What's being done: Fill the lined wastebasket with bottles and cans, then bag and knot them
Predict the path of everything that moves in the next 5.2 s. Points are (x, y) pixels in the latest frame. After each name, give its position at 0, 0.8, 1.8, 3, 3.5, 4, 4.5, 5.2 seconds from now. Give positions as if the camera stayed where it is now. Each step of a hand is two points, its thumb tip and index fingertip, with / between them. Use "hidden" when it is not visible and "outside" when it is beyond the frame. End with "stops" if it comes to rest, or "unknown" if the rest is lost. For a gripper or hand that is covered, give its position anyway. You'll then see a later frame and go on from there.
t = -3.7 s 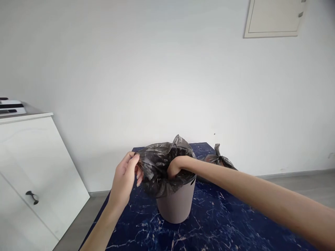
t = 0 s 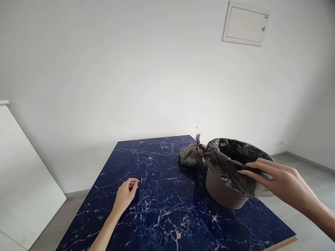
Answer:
brown wastebasket: (230, 180) (237, 176) stops
black bin liner: (238, 162) (247, 162) stops
left hand: (138, 182)/(139, 183) (148, 186)/(149, 187) (159, 171)/(160, 172) stops
right hand: (248, 174)/(242, 169) (174, 188)/(171, 192) (161, 166)/(158, 167) stops

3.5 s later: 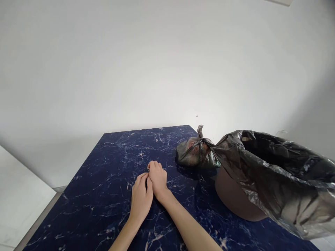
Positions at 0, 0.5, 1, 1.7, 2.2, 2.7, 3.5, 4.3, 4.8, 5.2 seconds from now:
left hand: (149, 177)/(152, 175) (149, 178)/(151, 177) (149, 178)/(151, 177) (149, 178)/(151, 177) (149, 178)/(152, 176) (149, 178)/(151, 176) (149, 178)/(151, 177) (149, 178)/(151, 178) (149, 181)/(152, 180) (148, 188)/(153, 185)
right hand: (153, 169)/(149, 169) (153, 169)/(149, 169) (153, 169)/(149, 170) (152, 168)/(149, 169) (153, 168)/(149, 169) (152, 168)/(149, 169) (153, 169)/(149, 169) (153, 170)/(149, 170) (154, 173)/(149, 173) (154, 178)/(149, 178)

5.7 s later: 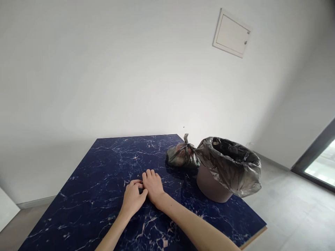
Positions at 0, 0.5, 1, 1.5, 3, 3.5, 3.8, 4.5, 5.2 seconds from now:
filled black trash bag: (183, 155) (183, 155) (183, 155) (183, 155) (183, 155) (183, 155) (181, 154) (162, 168) (160, 170)
left hand: (144, 189)/(146, 190) (143, 189)/(145, 187) (145, 188)/(145, 185) (147, 189)/(146, 190) (155, 190)/(155, 197) (155, 191)/(155, 197) (155, 191)/(155, 198) (153, 189)/(154, 194) (149, 183)/(149, 184)
right hand: (146, 180)/(145, 179) (143, 181)/(144, 179) (144, 181)/(144, 179) (146, 181)/(145, 181) (191, 198)/(184, 195) (181, 155)/(187, 147) (185, 150)/(190, 145) (177, 160)/(172, 162) (161, 170)/(165, 174)

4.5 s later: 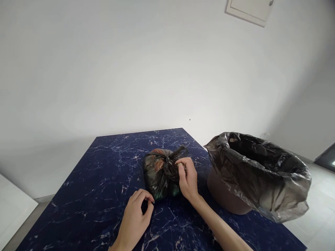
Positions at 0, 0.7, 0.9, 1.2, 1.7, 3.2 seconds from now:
filled black trash bag: (163, 173) (161, 174) (157, 180) (148, 195) (150, 209) (149, 207)
left hand: (152, 199)/(154, 205) (147, 194)/(148, 194) (141, 190)/(142, 188) (135, 190)/(138, 178) (146, 190)/(151, 187) (145, 170)/(138, 176)
right hand: (181, 164)/(176, 165) (162, 178)/(167, 181) (157, 187)/(166, 192) (153, 213)/(163, 209) (165, 209)/(172, 206) (171, 200)/(176, 198)

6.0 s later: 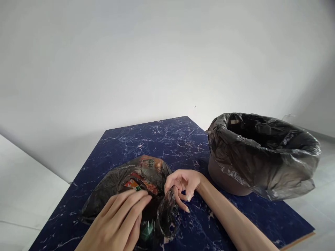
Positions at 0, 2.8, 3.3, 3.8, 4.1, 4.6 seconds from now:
filled black trash bag: (137, 197) (134, 207) (133, 208) (134, 208) (135, 208) (134, 212)
orange soda can: (140, 187) hidden (42, 224) stops
right hand: (190, 202)/(167, 190) (165, 161)/(166, 165) stops

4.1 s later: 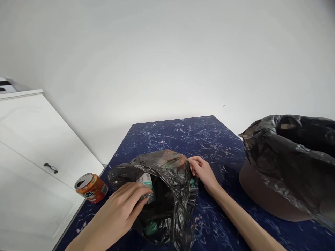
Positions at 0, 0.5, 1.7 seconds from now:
filled black trash bag: (158, 195) (158, 198) (160, 202)
clear plastic bottle with teal label: (146, 187) (146, 187) (148, 199)
left hand: (145, 200)/(153, 195) (143, 202)/(147, 201) (133, 227)/(160, 213)

